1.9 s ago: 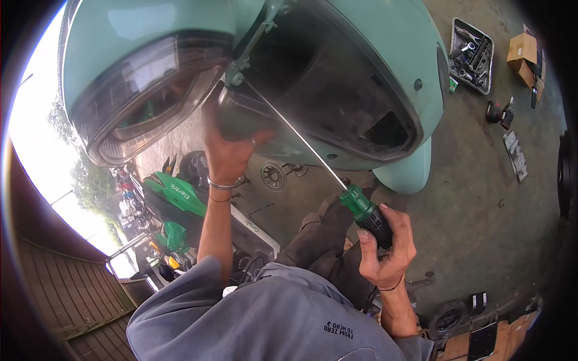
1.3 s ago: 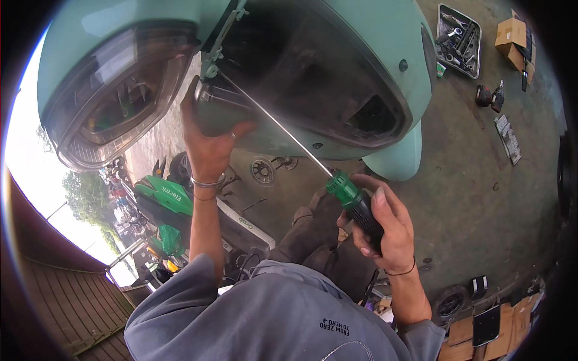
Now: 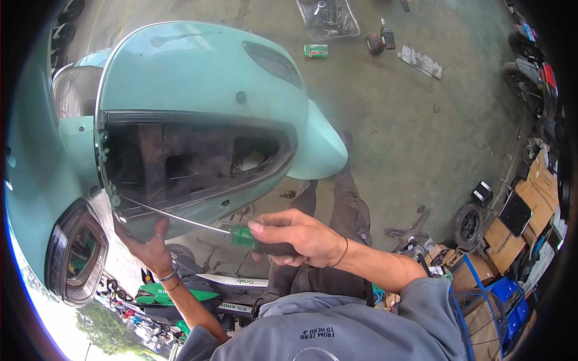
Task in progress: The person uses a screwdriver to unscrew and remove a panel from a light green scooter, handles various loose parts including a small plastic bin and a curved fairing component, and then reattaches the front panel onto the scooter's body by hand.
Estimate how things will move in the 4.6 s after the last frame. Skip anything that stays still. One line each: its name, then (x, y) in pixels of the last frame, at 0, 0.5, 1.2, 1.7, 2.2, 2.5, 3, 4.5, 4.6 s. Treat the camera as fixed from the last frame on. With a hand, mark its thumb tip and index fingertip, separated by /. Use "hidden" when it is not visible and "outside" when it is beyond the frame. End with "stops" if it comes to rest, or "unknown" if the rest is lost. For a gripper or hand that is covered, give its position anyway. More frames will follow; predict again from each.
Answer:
green-handled screwdriver: (210, 227) (208, 227) (202, 224) (204, 220) (204, 222) (202, 223) (197, 218) (469, 99) (474, 87)
right hand: (254, 248)/(241, 226) (248, 248)/(238, 225) (255, 250)/(232, 229) (257, 253)/(229, 217) (259, 247)/(234, 215) (242, 252)/(232, 213) (239, 251)/(227, 214) (463, 118)/(462, 114) (466, 105)/(466, 101)

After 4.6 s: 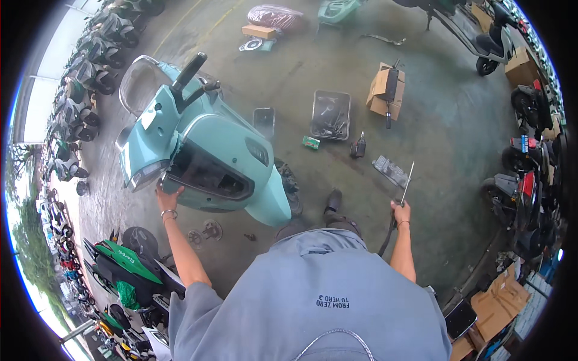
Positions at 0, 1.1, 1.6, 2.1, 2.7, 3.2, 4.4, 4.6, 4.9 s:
green-handled screwdriver: (405, 192) (341, 63) (252, 17) (212, 40) (230, 56) (249, 42) (245, 46) (249, 43) (252, 42)
round metal brake disc: (252, 44) (252, 44) (252, 44) (252, 44) (252, 44) (257, 44) (240, 70) stops
left hand: (182, 188)/(158, 179) (233, 216)/(232, 226) (268, 104)/(279, 113) (212, 43)/(221, 43) (232, 52)/(236, 54) (251, 41)/(255, 40) (248, 46)/(254, 45) (251, 43)/(257, 41) (254, 42)/(258, 40)
right hand: (391, 205)/(394, 203) (342, 65)/(348, 68) (255, 19)/(256, 20) (223, 25)/(216, 31) (246, 35)/(250, 34) (259, 55)/(259, 48) (252, 71)/(251, 72) (257, 59)/(257, 60) (262, 52)/(264, 52)

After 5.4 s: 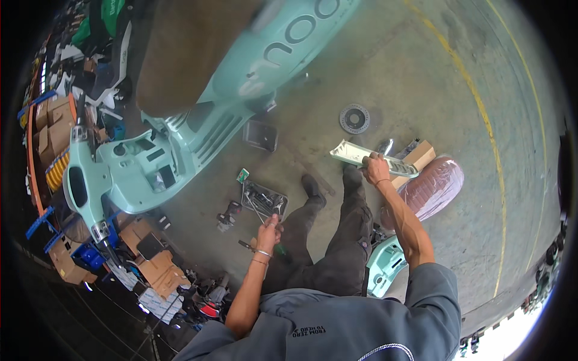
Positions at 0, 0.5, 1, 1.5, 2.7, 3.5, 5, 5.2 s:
green-handled screwdriver: (266, 226) (232, 261) (201, 273) (173, 283) (141, 241) (107, 194) (120, 158) (116, 156)
mint green vented front panel: (372, 160) (204, 243) (185, 253) (172, 258) (141, 228) (116, 188) (141, 169) (138, 171)
left hand: (275, 216)/(282, 219) (222, 253)/(232, 247) (191, 272)/(193, 260) (167, 277)/(164, 270) (138, 236)/(139, 232) (107, 192)/(109, 188) (121, 169)/(125, 162) (119, 170)/(122, 162)
right hand: (365, 169)/(365, 164) (219, 256)/(215, 250) (188, 263)/(182, 267) (174, 252)/(169, 251) (131, 234)/(131, 224) (116, 198)/(118, 186) (123, 175)/(124, 190) (121, 181)/(125, 196)

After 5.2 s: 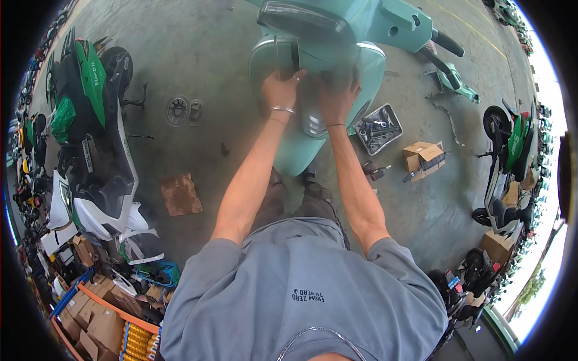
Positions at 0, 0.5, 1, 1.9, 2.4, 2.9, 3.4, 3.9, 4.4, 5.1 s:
green-handled screwdriver: (279, 72) (276, 77) (246, 76) (271, 83) (264, 80) (272, 91) (236, 183) (224, 205) (225, 194) (226, 200)
mint green vented front panel: (313, 94) (317, 88) (322, 88) (309, 87) (313, 80) (323, 88) stops
left hand: (305, 72)/(292, 78) (304, 71)/(291, 84) (269, 79)/(267, 89) (298, 83)/(285, 91) (295, 80)/(280, 89) (302, 82)/(283, 92) (242, 187)/(235, 188) (234, 207)/(230, 211) (236, 196)/(231, 197) (235, 199)/(232, 200)
right hand: (323, 77)/(355, 66) (375, 53)/(389, 57) (335, 56)/(357, 55) (350, 129)/(348, 136) (328, 114)/(342, 120) (340, 103)/(352, 107) (338, 184)/(347, 185) (335, 180)/(335, 181) (332, 185)/(332, 185) (335, 177)/(334, 177)

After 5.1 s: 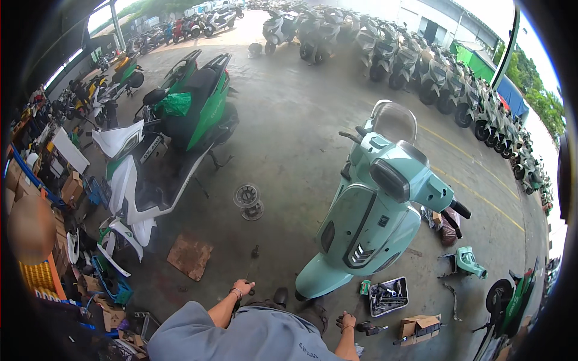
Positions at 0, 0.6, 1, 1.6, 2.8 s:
green-handled screwdriver: (246, 282) (234, 285) (246, 285) (236, 294) (243, 294)
left hand: (255, 285)/(249, 286) (245, 292)/(240, 295) (256, 290)/(250, 291) (248, 298)/(242, 299) (253, 294)/(248, 297)
right hand: (344, 312)/(343, 313) (331, 325)/(334, 325) (340, 303)/(339, 304) (331, 303)/(331, 304) (333, 304)/(332, 306)

